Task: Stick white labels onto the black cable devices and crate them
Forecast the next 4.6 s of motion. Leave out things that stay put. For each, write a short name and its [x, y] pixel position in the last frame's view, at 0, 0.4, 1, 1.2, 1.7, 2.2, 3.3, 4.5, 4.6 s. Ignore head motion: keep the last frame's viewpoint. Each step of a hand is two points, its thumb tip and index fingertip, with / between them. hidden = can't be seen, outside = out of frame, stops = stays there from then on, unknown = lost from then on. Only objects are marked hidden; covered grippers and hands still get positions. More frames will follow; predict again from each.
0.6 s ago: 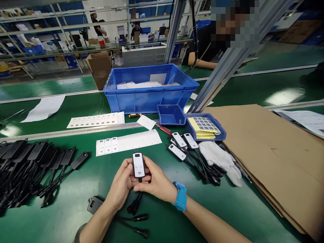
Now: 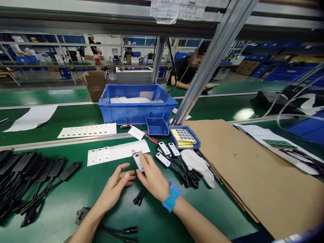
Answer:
black cable device: [83, 216] [83, 216] [83, 216] [87, 229] [123, 173] [134, 177] [137, 178] [130, 171] [137, 163]
white label: [107, 153] [107, 153] [121, 164] [131, 167] [138, 169] [137, 179] [138, 181] [129, 171] [137, 162]
left hand: [126, 171]/[128, 164] [98, 172]/[98, 164] [93, 191]/[96, 175] [77, 241]/[87, 216] [122, 168]/[128, 165] [139, 190]/[136, 168] [140, 188]/[137, 169] [124, 170]/[127, 163] [124, 170]/[127, 161]
right hand: [140, 169]/[138, 151] [136, 154]/[130, 150] [126, 160]/[126, 163] [138, 164]/[138, 166] [144, 161]/[144, 165] [137, 169]/[138, 171] [138, 171]/[139, 170] [131, 177]/[130, 156] [140, 170]/[136, 152]

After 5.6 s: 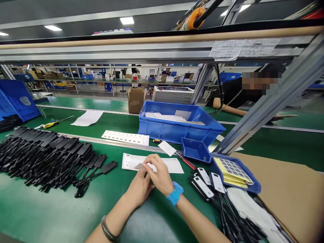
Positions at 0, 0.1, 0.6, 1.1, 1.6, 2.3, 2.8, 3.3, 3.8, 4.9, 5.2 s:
black cable device: [108, 167] [108, 167] [111, 163] [143, 171] [166, 193] [168, 195] [164, 194] [160, 191] [175, 173] hidden hidden
white label: [141, 166] [152, 170] [172, 179] [173, 182] [169, 191] [171, 194] [166, 192] [161, 190] [176, 173] hidden hidden
white label: [128, 161] [128, 161] [128, 161] [128, 161] [128, 161] [128, 161] [128, 161] [128, 161] [128, 161] [152, 174] [162, 179]
white label backing strip: [153, 163] [151, 165] [153, 161] [153, 161] [153, 161] [153, 161] [153, 161] [153, 161] [153, 161] [157, 167] [162, 166]
left hand: [152, 182]/[155, 170] [132, 170]/[137, 161] [114, 166]/[111, 161] [150, 171]/[148, 171] [173, 202]/[168, 188] [175, 202]/[171, 191] [166, 189]/[168, 189] [167, 187]/[163, 183] [161, 182]/[159, 170] [145, 170]/[145, 162] [121, 157]/[114, 153]
right hand: [146, 163]/[144, 165] [160, 168]/[159, 170] [180, 177]/[180, 176] [182, 177]/[180, 178] [172, 182]/[171, 183] [172, 184]/[171, 186] [163, 191]/[164, 176] [164, 189]/[161, 173] [178, 183]/[177, 165] [145, 166]/[142, 167] [173, 178]/[171, 182]

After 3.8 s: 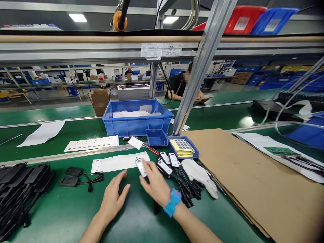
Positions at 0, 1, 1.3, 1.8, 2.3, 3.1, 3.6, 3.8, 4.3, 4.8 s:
black cable device: [74, 171] [74, 171] [76, 172] [90, 167] [128, 185] [138, 192] [139, 193] [140, 193] [138, 193] [130, 187]
white label: [97, 165] [120, 175] [129, 179] [135, 177] [138, 183] [138, 191] [139, 191] [139, 191] [138, 191] [130, 186]
white label backing strip: [120, 163] [123, 169] [126, 166] stops
left hand: [127, 182]/[127, 170] [114, 176]/[114, 167] [88, 171]/[80, 169] [94, 170]/[85, 161] [132, 189]/[130, 182] [139, 195]/[138, 183] [140, 195]/[140, 183] [140, 196]/[140, 184] [136, 193]/[138, 185] [130, 183]/[131, 178]
right hand: [144, 176]/[141, 160] [107, 173]/[104, 176] [136, 174]/[134, 179] [140, 171]/[140, 174] [140, 172]/[142, 175] [138, 179]/[138, 176] [139, 179]/[140, 176] [139, 180]/[140, 176] [137, 181]/[136, 174] [133, 189]/[129, 173]

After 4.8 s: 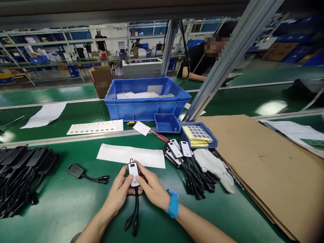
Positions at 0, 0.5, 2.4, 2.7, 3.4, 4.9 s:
black cable device: [134, 174] [159, 155] hidden hidden hidden hidden
white label: [134, 174] [156, 150] hidden hidden hidden hidden
bunch of labelled black cable devices: [186, 165] [186, 165] [181, 148] [182, 153] [183, 195] [180, 190]
right hand: [136, 178]/[132, 161] [159, 159]/[155, 141] [173, 165]/[180, 144] [173, 158]/[186, 142] [198, 184]/[190, 159] [181, 160]/[184, 145]

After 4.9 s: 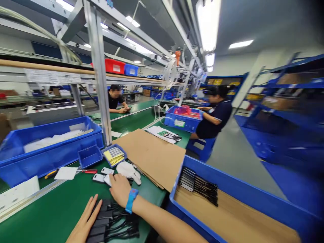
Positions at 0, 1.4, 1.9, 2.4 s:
bunch of labelled black cable devices: [112, 221] [209, 186] [197, 195] [198, 199]
right hand: [110, 189]/[109, 175] [207, 176]/[190, 167] [187, 207]/[188, 183] [180, 207]/[180, 187]

